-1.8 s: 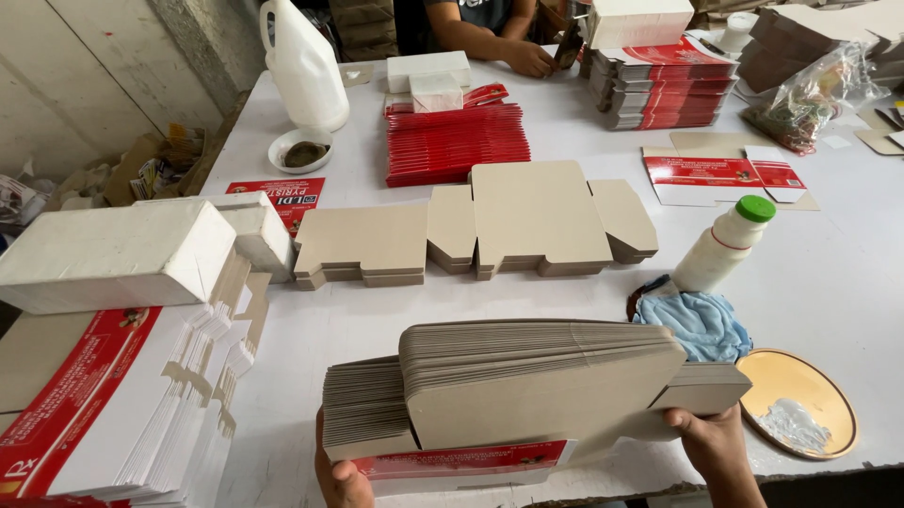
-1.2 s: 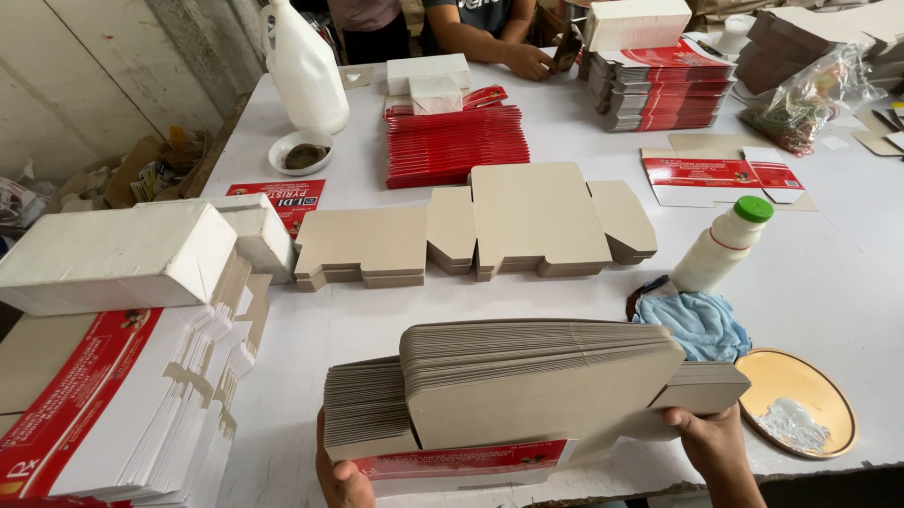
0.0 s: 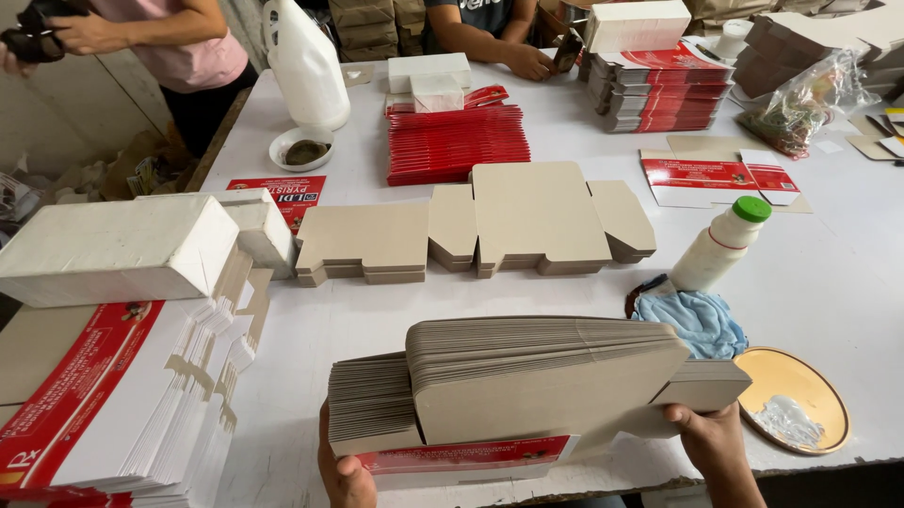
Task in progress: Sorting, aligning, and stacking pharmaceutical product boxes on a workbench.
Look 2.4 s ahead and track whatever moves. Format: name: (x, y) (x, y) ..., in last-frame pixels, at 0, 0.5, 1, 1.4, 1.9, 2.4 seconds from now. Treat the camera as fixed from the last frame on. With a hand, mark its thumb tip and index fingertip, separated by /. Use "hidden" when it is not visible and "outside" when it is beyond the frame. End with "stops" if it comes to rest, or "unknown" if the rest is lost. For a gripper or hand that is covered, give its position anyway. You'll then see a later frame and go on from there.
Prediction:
right hand: (677, 410)/(669, 384) (677, 409)/(670, 384) (676, 408)/(668, 381) (678, 410)/(668, 381) (680, 408)/(671, 378) (782, 412)/(771, 370)

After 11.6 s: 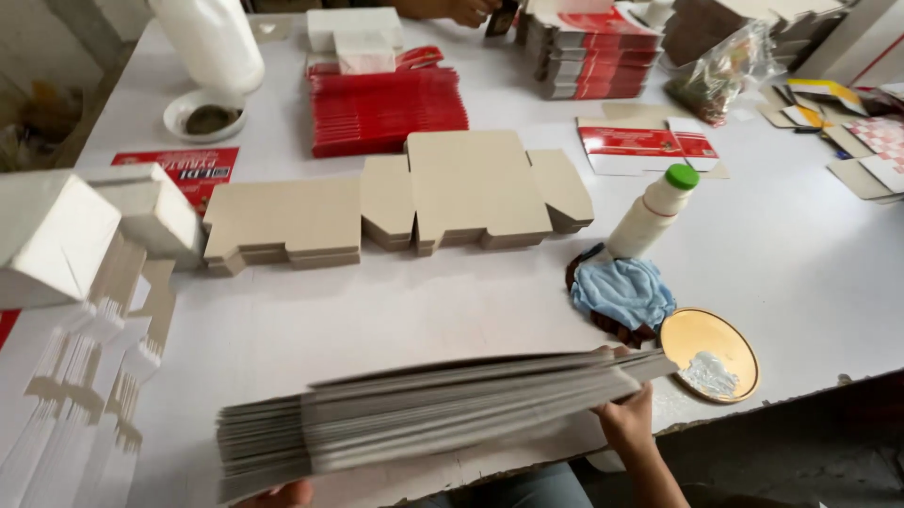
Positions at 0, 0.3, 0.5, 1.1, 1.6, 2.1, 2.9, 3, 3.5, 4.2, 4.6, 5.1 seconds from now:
stack of folded red and white carton blanks: (452, 415) (452, 384) (449, 279) (422, 205) (419, 208) (418, 206) (422, 206) (422, 207) (423, 203) (397, 201) stops
right hand: (584, 401)/(592, 364) (591, 376)/(594, 357) (584, 291)/(598, 272) (490, 187)/(529, 173) (451, 234)/(447, 196) (449, 253)/(435, 224) (449, 216)/(444, 185) (447, 203)/(449, 194) (516, 221)/(513, 246) (534, 401)/(534, 427) (520, 426)/(523, 444) (492, 419)/(479, 440)

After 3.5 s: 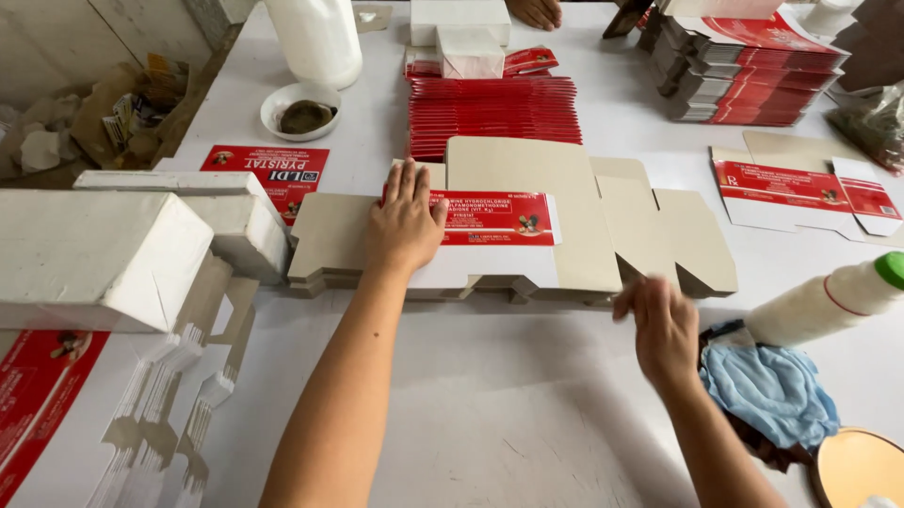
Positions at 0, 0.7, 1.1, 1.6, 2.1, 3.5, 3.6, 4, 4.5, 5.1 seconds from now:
stack of folded red and white carton blanks: (523, 226) (504, 236) stops
single folded red and white carton blank: hidden hidden hidden hidden hidden hidden hidden hidden (503, 195) (513, 432)
left hand: (443, 201)/(421, 167) (416, 396)/(428, 362) outside outside outside outside outside outside outside outside
right hand: (652, 282)/(639, 311) outside outside outside outside/(545, 488) outside outside (508, 455)/(508, 473) (529, 255)/(526, 234) outside/(507, 505)

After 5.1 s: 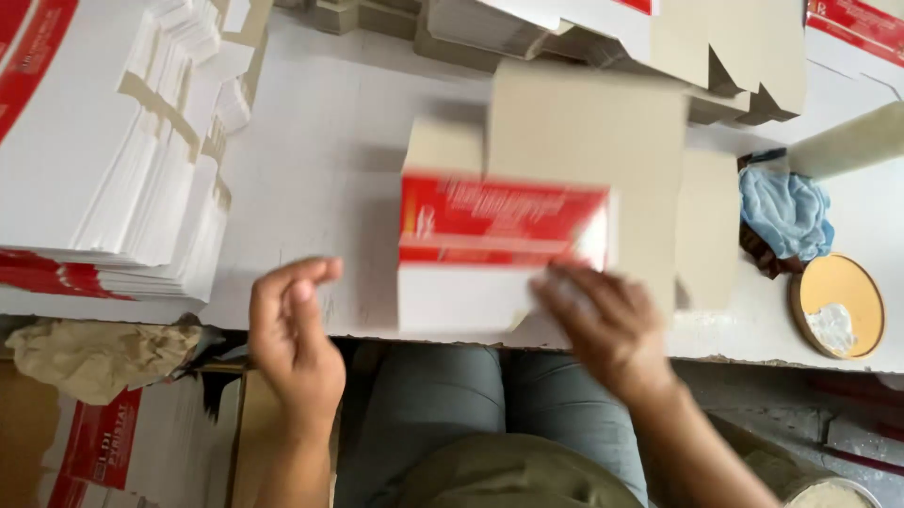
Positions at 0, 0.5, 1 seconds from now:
single folded red and white carton blank: (562, 209) (549, 259) (549, 252)
left hand: (306, 279)/(328, 271) (467, 245)/(451, 213) (481, 250)/(453, 221)
right hand: (551, 290)/(543, 270) (565, 290)/(577, 236) (554, 312)/(572, 246)

